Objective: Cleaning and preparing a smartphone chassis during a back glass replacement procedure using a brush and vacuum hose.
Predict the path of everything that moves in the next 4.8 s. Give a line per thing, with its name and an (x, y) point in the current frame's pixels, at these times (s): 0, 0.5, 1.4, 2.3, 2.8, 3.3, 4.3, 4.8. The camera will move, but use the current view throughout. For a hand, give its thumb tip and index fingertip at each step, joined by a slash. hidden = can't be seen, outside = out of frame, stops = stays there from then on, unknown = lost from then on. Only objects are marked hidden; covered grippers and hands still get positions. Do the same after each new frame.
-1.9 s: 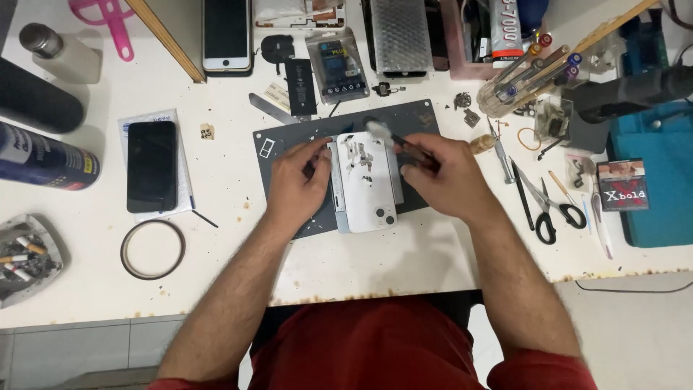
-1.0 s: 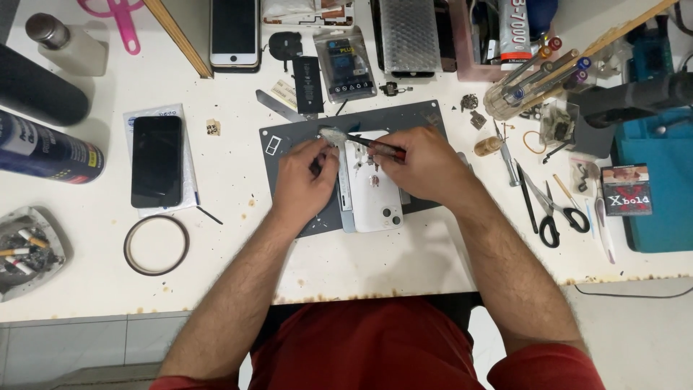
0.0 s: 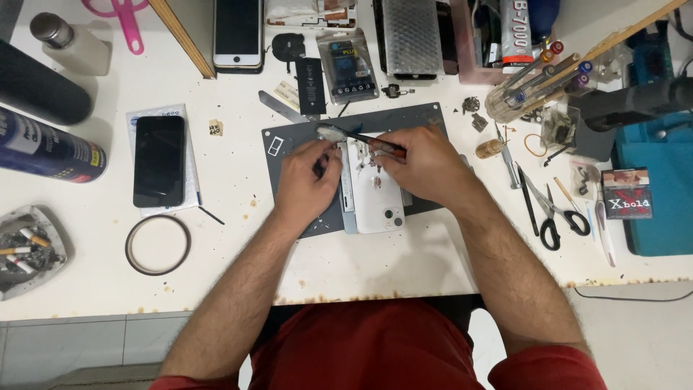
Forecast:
black and red toothbrush: (364, 140) (363, 142) (376, 144) (386, 138) (442, 150) (432, 160) (441, 156) (449, 155)
left hand: (333, 151)/(337, 146) (334, 151)/(334, 164) (334, 151)/(335, 142) (335, 150)/(335, 135) (366, 177)/(372, 165) (366, 178)/(371, 166) (366, 177)/(371, 164) (353, 170)/(362, 150)
right hand: (381, 163)/(377, 146) (378, 163)/(372, 148) (386, 164)/(381, 149) (393, 160)/(388, 144) (442, 169)/(440, 151) (433, 174)/(432, 163) (434, 168)/(435, 155) (439, 168)/(441, 154)

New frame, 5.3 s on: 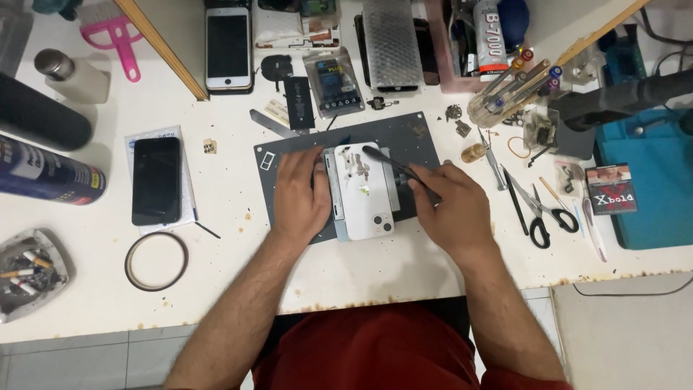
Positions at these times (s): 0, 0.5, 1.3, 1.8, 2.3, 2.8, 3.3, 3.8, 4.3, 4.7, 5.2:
black and red toothbrush: (406, 171) (491, 179) (506, 201) stops
small amber needle-tip bottle: (473, 153) (473, 153) (475, 152) (414, 159) (399, 169) (398, 168) (397, 167) (397, 168) (397, 167) (396, 165) (420, 153)
left hand: (316, 163)/(324, 149) (319, 168)/(324, 157) (330, 170)/(330, 160) stops
right hand: (415, 182)/(416, 170) (491, 194)/(494, 178) (457, 164)/(476, 143) (416, 168)/(422, 155) (396, 166)/(392, 159) (390, 164)/(390, 163) (389, 165)/(393, 163) (387, 165)/(392, 164) (391, 163)/(394, 161) (389, 161)/(393, 161) (431, 153)/(427, 146)

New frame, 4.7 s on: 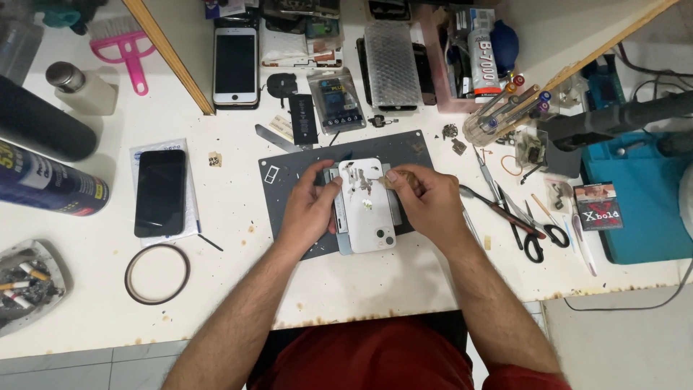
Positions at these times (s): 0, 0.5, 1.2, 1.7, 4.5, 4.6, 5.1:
small amber needle-tip bottle: (397, 180) (420, 169) (481, 167) stops
left hand: (334, 181)/(332, 166) (335, 181)/(333, 167) (328, 181)/(322, 169) (311, 192)/(304, 200) outside outside (592, 329)/(597, 294)
right hand: (391, 176)/(395, 175) (431, 169)/(427, 162) (474, 180)/(508, 157) (556, 283)/(577, 266) outside outside outside

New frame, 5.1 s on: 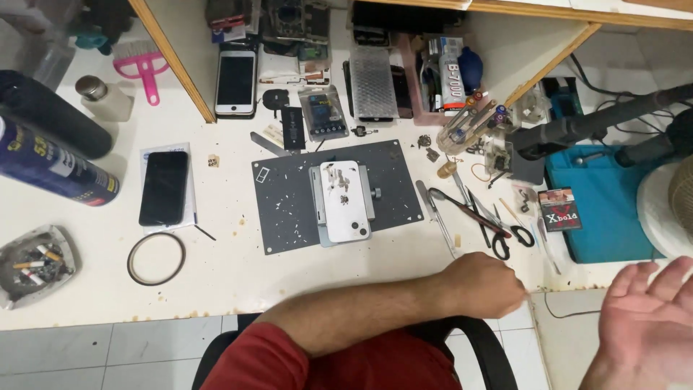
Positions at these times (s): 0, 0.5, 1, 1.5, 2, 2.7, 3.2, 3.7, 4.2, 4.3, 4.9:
metal scalpel: (442, 224) (442, 224) (442, 224) (443, 219) (443, 221) (381, 196) (362, 192) (359, 191) stops
left hand: (539, 307)/(547, 279) (524, 249)/(540, 275) (509, 286)/(502, 266) (266, 202)/(265, 209) (309, 203)/(309, 196) (318, 199)/(312, 188) (321, 200)/(317, 188) (321, 202)/(314, 189) (321, 202)/(316, 190) stops
right hand: (691, 293)/(665, 261) (620, 321)/(612, 335) (479, 246)/(484, 234) (446, 239)/(450, 227) (445, 232)/(447, 221) (384, 200)/(379, 188) (378, 204)/(370, 195) (372, 208)/(365, 197) (372, 218)/(365, 198) (374, 213)/(365, 196) (376, 202)/(367, 195)

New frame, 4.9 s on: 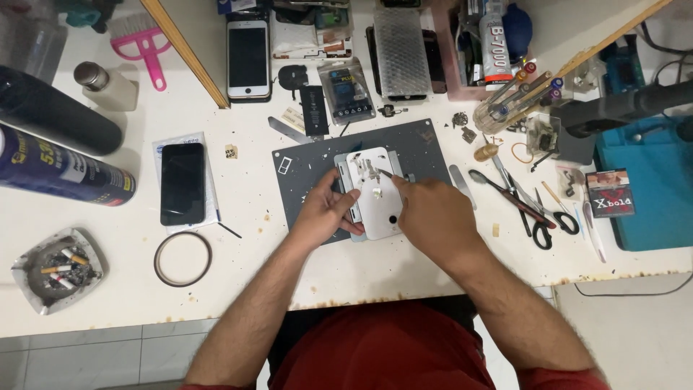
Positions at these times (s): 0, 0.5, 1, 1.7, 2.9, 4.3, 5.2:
metal scalpel: (392, 178) (389, 176) (392, 178) (390, 177) (389, 175) (489, 209) (489, 209)
black hot air wand with hose: (613, 110) (613, 110) (613, 110) (613, 110) (613, 110) (613, 110) (630, 106)
left hand: (352, 194)/(346, 178) (354, 195)/(345, 177) (353, 194)/(344, 175) (353, 195)/(345, 176) (352, 193)/(344, 172) (357, 189)/(348, 171) (358, 193)/(336, 168)
right hand: (414, 197)/(402, 186) (413, 206)/(397, 185) (418, 197)/(399, 181) (409, 203)/(395, 183) (409, 205)/(397, 180) (374, 195)/(380, 166) (688, 75)/outside

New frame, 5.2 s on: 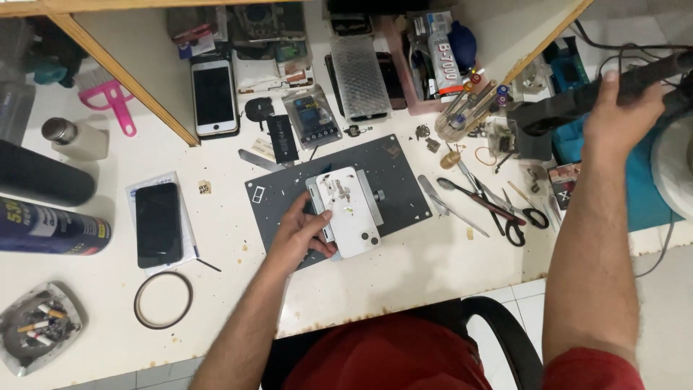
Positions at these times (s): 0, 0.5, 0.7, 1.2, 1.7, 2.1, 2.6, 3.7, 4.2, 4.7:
black hot air wand with hose: (574, 103) (618, 92) (514, 138) (405, 135) (388, 141) (380, 137) (375, 133) (378, 134) (366, 128) (366, 131)
right hand: (616, 71)/(643, 73) (692, 100)/(675, 85) (567, 117)/(574, 97) (391, 126)/(410, 111) (378, 132)/(396, 115) (362, 133)/(380, 115) (357, 129)/(375, 112) (358, 137)/(379, 118) (349, 128)/(371, 112) (349, 130)/(371, 115)

